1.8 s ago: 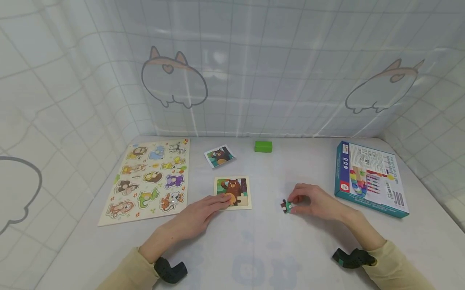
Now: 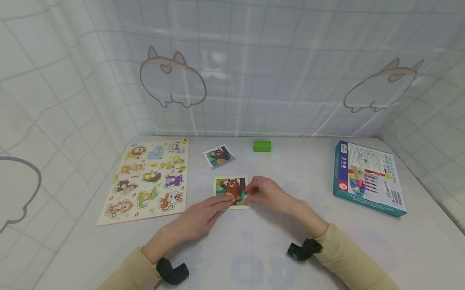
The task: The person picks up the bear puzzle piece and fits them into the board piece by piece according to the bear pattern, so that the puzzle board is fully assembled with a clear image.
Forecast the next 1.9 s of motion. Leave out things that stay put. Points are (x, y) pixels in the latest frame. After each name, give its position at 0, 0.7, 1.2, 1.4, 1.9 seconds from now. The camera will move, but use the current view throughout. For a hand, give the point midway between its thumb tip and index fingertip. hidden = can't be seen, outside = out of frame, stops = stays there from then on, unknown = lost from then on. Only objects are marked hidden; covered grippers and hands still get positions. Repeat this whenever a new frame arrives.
left hand: (221, 211) (227, 214) stops

